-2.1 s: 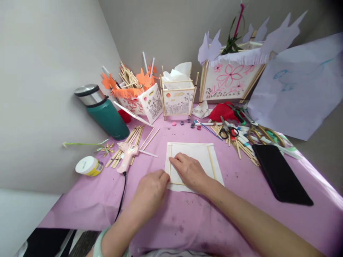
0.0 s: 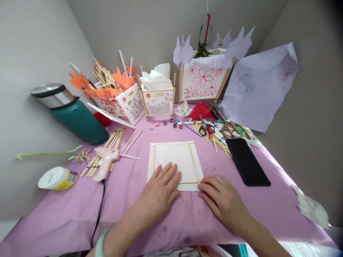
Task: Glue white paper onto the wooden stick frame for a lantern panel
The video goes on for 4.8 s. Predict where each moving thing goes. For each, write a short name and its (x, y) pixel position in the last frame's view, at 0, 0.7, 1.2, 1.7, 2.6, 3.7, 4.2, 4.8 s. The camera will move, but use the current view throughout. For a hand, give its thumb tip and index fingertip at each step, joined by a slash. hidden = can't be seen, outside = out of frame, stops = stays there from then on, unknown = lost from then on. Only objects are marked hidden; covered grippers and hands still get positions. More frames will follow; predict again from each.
left hand: (176, 190)/(180, 173) (173, 188)/(179, 172) (147, 190)/(152, 189) (148, 188)/(151, 190) (149, 193)/(156, 191) stops
right hand: (203, 192)/(200, 190) (202, 184)/(196, 182) (196, 194)/(188, 191) (173, 192)/(169, 194) (172, 189)/(171, 196) (202, 192)/(196, 185) (167, 188)/(163, 189) (154, 183)/(152, 184)

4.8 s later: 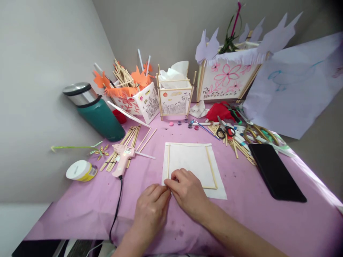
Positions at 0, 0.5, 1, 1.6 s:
right hand: (170, 184)/(167, 185) (169, 185)/(168, 184) (209, 205)/(205, 206) (189, 212)/(185, 194)

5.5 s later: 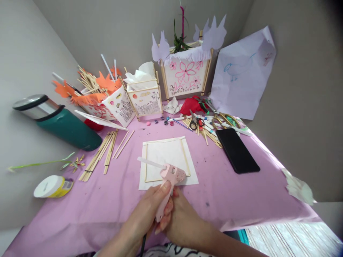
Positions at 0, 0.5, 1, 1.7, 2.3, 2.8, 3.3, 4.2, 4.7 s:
pink hot glue gun: (170, 181) (159, 184) (149, 188) (133, 193) (126, 196) (121, 196) (121, 198) (98, 164) (96, 167)
left hand: (169, 178)/(177, 194) (157, 182)/(162, 206) unknown
right hand: (150, 210)/(148, 208) (154, 218)/(155, 218) (151, 218)/(150, 206) (150, 220)/(147, 200) (150, 220)/(147, 199) (151, 220)/(148, 200) (151, 220)/(147, 199) (179, 189)/(174, 187) (176, 183)/(175, 187)

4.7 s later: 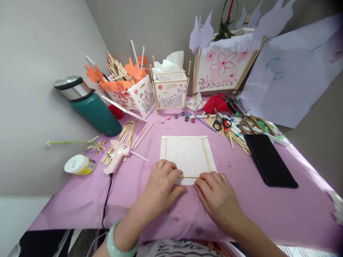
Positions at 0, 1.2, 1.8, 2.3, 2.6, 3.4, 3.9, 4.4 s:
left hand: (185, 187)/(183, 175) (182, 173)/(183, 177) (183, 173)/(183, 176) (183, 171)/(183, 174) (167, 167)/(172, 166) (181, 187)/(181, 176) stops
right hand: (199, 183)/(196, 187) (216, 188)/(211, 185) (207, 183)/(201, 177) (193, 182)/(186, 176) (194, 183)/(186, 176) (194, 182)/(187, 175) (189, 178)/(184, 179) (200, 179)/(194, 177)

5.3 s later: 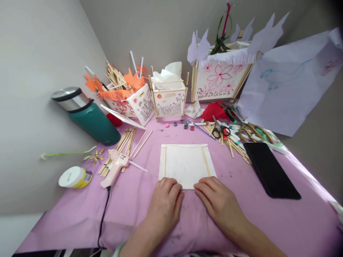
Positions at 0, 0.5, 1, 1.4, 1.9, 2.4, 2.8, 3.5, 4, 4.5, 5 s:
white paper panel with wooden stick frame: (186, 165) (187, 166) (186, 166) (186, 166) (185, 165) (187, 161) (193, 146) (189, 161) (191, 164) stops
left hand: (180, 194)/(184, 190) (175, 201)/(178, 183) (170, 201)/(172, 180) (166, 195)/(169, 181) (170, 152)/(173, 148) (166, 141)/(167, 141) (171, 139)/(170, 141) (169, 137)/(170, 145) (171, 140)/(172, 146) stops
right hand: (200, 190)/(194, 188) (194, 210)/(191, 180) (183, 198)/(182, 170) (173, 177)/(177, 154) (176, 163)/(183, 144) (216, 136)/(211, 135) (212, 135)/(209, 136) (206, 140)/(201, 142) stops

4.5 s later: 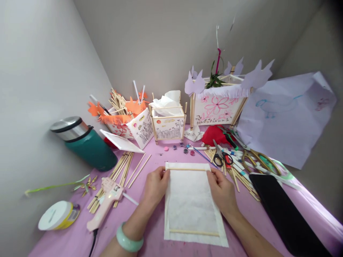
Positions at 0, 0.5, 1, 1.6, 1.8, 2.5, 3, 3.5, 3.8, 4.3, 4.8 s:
white paper panel with wooden stick frame: (191, 201) (191, 201) (187, 199) (198, 209) (200, 211) (190, 206) (189, 205) (189, 207) (190, 208) stops
left hand: (168, 170)/(170, 171) (167, 171)/(171, 172) (169, 168)/(167, 171) (170, 169)/(171, 166) (170, 170)/(172, 167) (165, 173)/(168, 174) (164, 176)/(165, 179) stops
right hand: (208, 172)/(205, 171) (207, 172)/(204, 174) (206, 173)/(204, 172) (206, 172)/(205, 174) (205, 173)/(204, 175) (207, 176)/(207, 178) (206, 177)/(207, 181) stops

